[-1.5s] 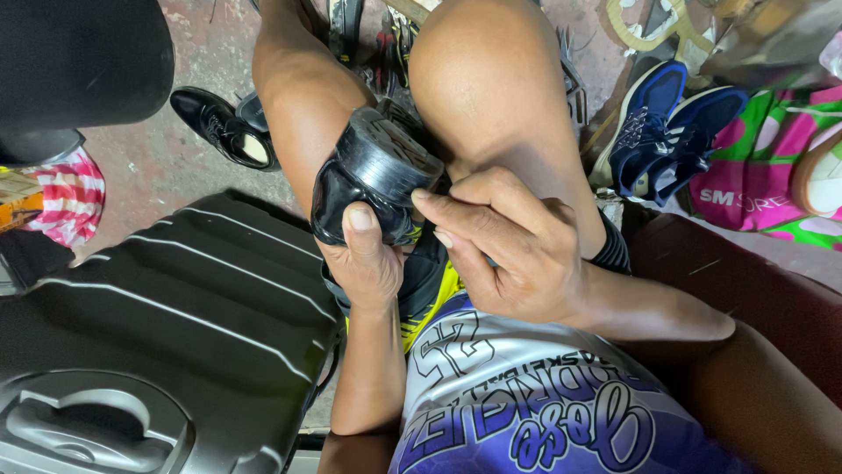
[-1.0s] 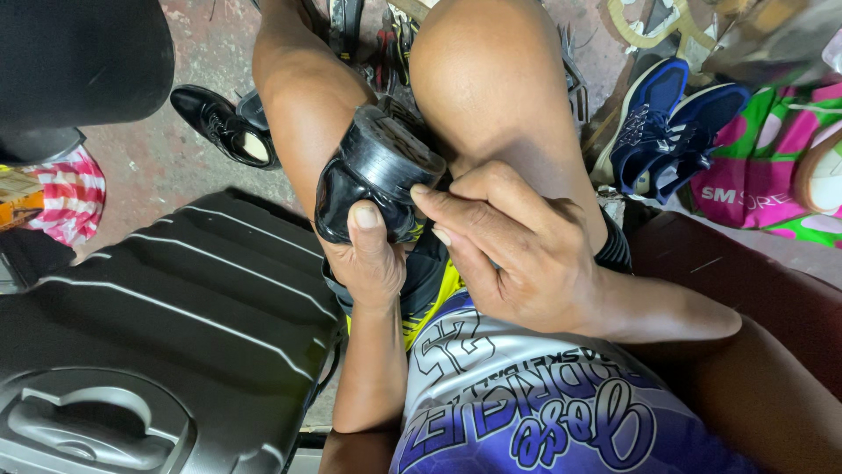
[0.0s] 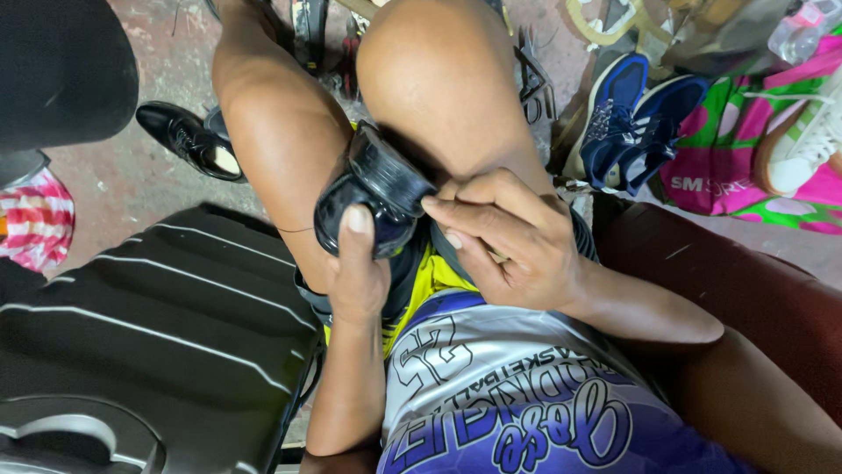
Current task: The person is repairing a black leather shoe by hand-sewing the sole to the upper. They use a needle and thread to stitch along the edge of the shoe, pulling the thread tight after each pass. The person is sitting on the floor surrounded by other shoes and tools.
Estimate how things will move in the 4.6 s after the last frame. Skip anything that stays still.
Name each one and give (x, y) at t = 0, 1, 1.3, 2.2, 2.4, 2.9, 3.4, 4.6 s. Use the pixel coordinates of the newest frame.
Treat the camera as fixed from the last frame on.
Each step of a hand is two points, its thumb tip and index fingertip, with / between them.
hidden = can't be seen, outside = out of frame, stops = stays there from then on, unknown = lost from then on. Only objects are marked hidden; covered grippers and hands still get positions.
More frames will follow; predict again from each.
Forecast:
black leather dress shoe: (371, 191) (367, 195) (366, 193) (365, 169) (361, 171) stops
short-bladed tool with wooden handle: (487, 250) (475, 266) (478, 266) (499, 259) (497, 262) (495, 261) (488, 261) (481, 260)
left hand: (368, 239)/(346, 179) (370, 236)/(362, 194) (370, 236)/(361, 191) (382, 246)/(314, 169) (378, 238)/(307, 167) (364, 233)/(336, 183) (367, 232)/(358, 192) (366, 214)/(316, 139)
right hand: (454, 221)/(435, 201) (438, 231)/(416, 208) (436, 231)/(414, 208) (476, 236)/(458, 218) (467, 235)/(449, 218) (465, 230)/(448, 213) (458, 229)/(438, 211) (449, 222)/(428, 206)

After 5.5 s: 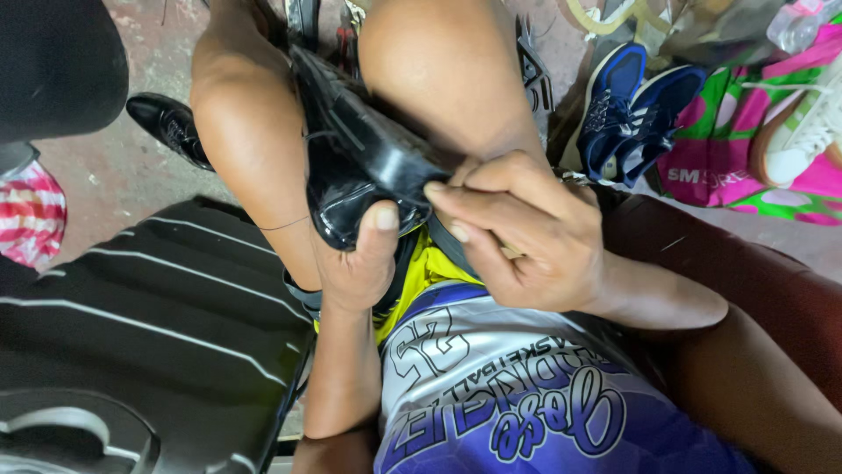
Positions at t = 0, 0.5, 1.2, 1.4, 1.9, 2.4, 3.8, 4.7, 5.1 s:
black leather dress shoe: (362, 155) (337, 130) (342, 131) (343, 134) (338, 133) (340, 132) (339, 135) (328, 131) (324, 128)
short-bladed tool with wooden handle: (500, 246) (513, 247) (504, 244) (505, 245) (501, 246) (503, 249) (531, 185) (514, 235) (512, 245)
left hand: (403, 215)/(330, 120) (436, 213)/(397, 147) (443, 211)/(376, 118) (437, 226)/(415, 188) (436, 223)/(412, 184) (433, 221)/(411, 188) (422, 229)/(417, 211) (418, 222)/(408, 200) (421, 225)/(408, 196)
right hand: (461, 209)/(439, 185) (483, 218)/(470, 197) (471, 214)/(459, 192) (469, 214)/(457, 192) (466, 217)/(453, 194) (466, 218)/(449, 192) (510, 178)/(503, 135) (486, 222)/(479, 189) (480, 221)/(465, 195)

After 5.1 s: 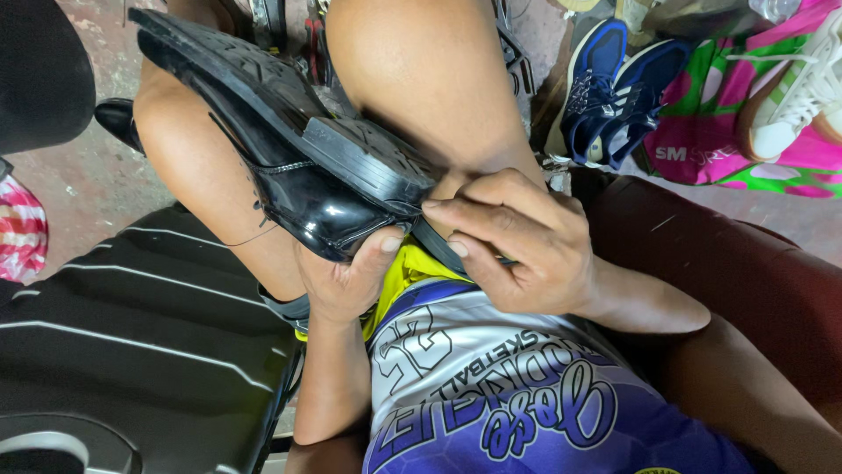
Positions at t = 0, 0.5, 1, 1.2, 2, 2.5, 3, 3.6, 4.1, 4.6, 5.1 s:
black leather dress shoe: (289, 140) (292, 137) (291, 139) (287, 141) (284, 151) (290, 146) (280, 148) (287, 148) (295, 151) (268, 227) (318, 166)
short-bladed tool with wooden handle: (489, 250) (484, 265) (481, 265) (479, 263) (474, 251) (501, 169) (488, 251) (461, 248) (537, 171) (572, 146) (574, 118)
left hand: (398, 233)/(383, 203) (405, 235)/(388, 206) (409, 235)/(391, 205) (409, 232)/(391, 203) (413, 234)/(386, 198) (418, 233)/(398, 210) (421, 230)/(395, 204) (430, 227)/(396, 189) (418, 234)/(398, 207) (281, 322)/(206, 178) (269, 183)/(298, 131)
right hand: (456, 226)/(437, 202) (458, 237)/(435, 217) (453, 234)/(430, 209) (452, 235)/(425, 208) (419, 229)/(397, 198) (502, 177)/(480, 124) (450, 228)/(428, 205) (444, 232)/(412, 204) (501, 176)/(498, 135) (585, 151)/(575, 48) (582, 152)/(559, 62)

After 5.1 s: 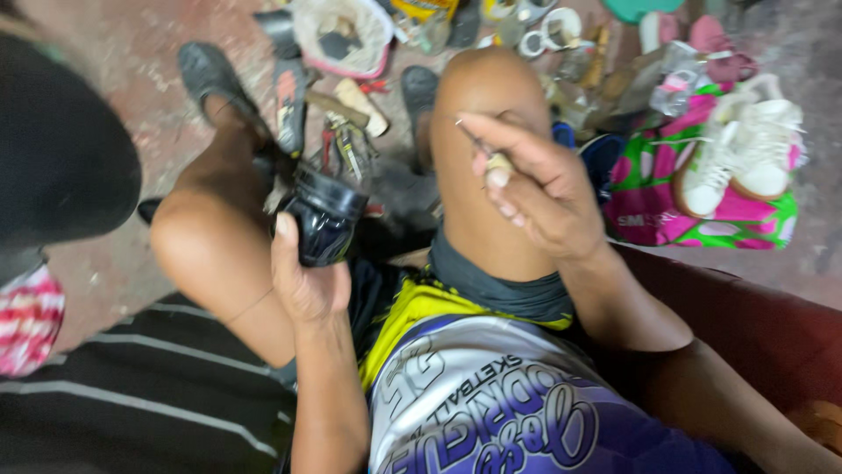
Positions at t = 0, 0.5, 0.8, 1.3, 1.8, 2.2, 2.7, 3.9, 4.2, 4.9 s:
black leather dress shoe: (316, 211) (337, 196) (332, 186) (329, 182) (340, 184) (336, 179) (325, 160) (370, 248) (350, 273) (347, 251)
short-bladed tool with wooden handle: (499, 166) (568, 116) (518, 125) (499, 93) (484, 67) (484, 67) (484, 67) hidden hidden hidden
stitching awl with long needle: hidden hidden (457, 95) (457, 95) (457, 95) (457, 95) (464, 103) (422, 167) (427, 183) (410, 240)
left hand: (278, 220)/(303, 187) (304, 197)/(321, 180) (305, 183)/(314, 173) (303, 175)/(324, 175) (301, 169)/(321, 171) (305, 171)/(321, 173) (328, 179)/(325, 173) (387, 284)/(381, 238) (334, 249)/(338, 207) (344, 249)/(342, 237)
right hand: (496, 181)/(470, 125) (575, 83)/(568, 44) (514, 99)/(511, 78) (473, 74)/(487, 49) (478, 140)/(487, 114) (458, 89)/(464, 76) (458, 104)/(464, 94) (406, 216)/(385, 178) (430, 194)/(413, 198) (424, 240)/(393, 227)

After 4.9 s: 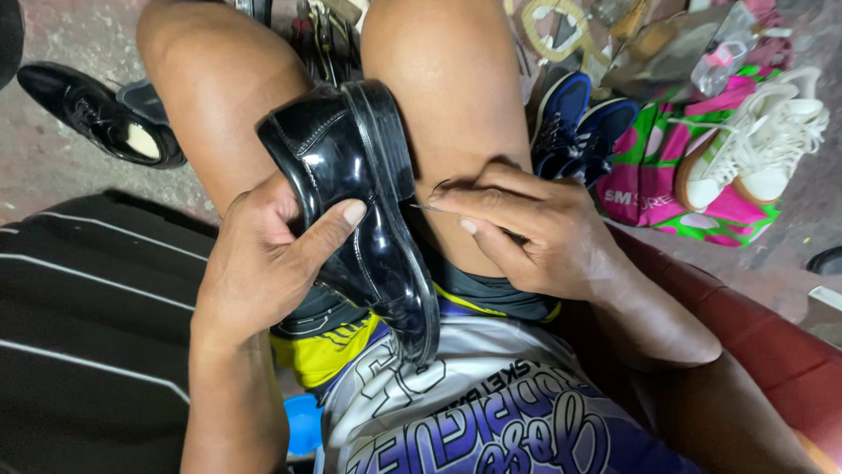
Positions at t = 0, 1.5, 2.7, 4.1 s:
black leather dress shoe: (362, 211) (369, 195) (367, 192) (567, 139)
stitching awl with long needle: (454, 213) (417, 193) (412, 196) hidden
black sewing thread: (250, 228) (250, 228) (250, 228) (271, 244)
left hand: (360, 208)/(356, 190) (395, 222)/(370, 202) (390, 225)/(373, 212) (225, 273)/(207, 272)
right hand: (471, 216)/(439, 193) (453, 219)/(435, 194) (443, 221)/(427, 185) (613, 133)/(622, 144)

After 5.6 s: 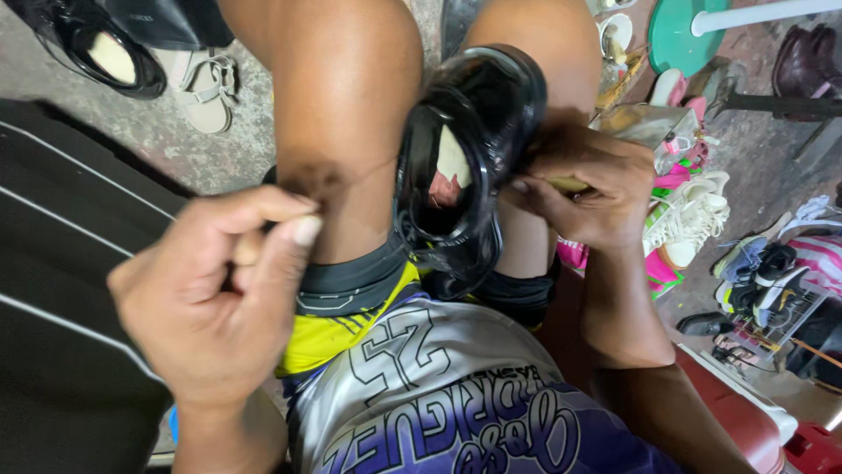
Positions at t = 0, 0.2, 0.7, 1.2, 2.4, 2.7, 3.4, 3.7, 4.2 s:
black leather dress shoe: (467, 158) (475, 237) (475, 237) (475, 237) (475, 237) (475, 237) (466, 163) (460, 160) (451, 163)
stitching awl with long needle: (553, 184) (566, 185) hidden hidden hidden hidden (539, 193) (523, 185) (512, 186)
black sewing thread: (358, 179) (362, 191) (347, 187) (336, 182) (320, 171) (412, 148) (337, 47) (341, 43) (338, 53)
left hand: (303, 207)/(292, 199) (310, 230)/(294, 218) (221, 283)/(205, 290) (203, 351)/(216, 333) (139, 284)/(184, 280) (342, 187)/(366, 185) (415, 178)/(408, 181) (404, 182)/(399, 185) (403, 189)/(395, 198)
right hand: (521, 172)/(531, 165) (516, 191)/(562, 127) (439, 142)/(466, 146) (446, 64)/(458, 81) (387, 126)/(390, 128) (547, 118)/(561, 64) (515, 197)/(535, 186) (515, 193)/(531, 184) (519, 215)/(534, 195)

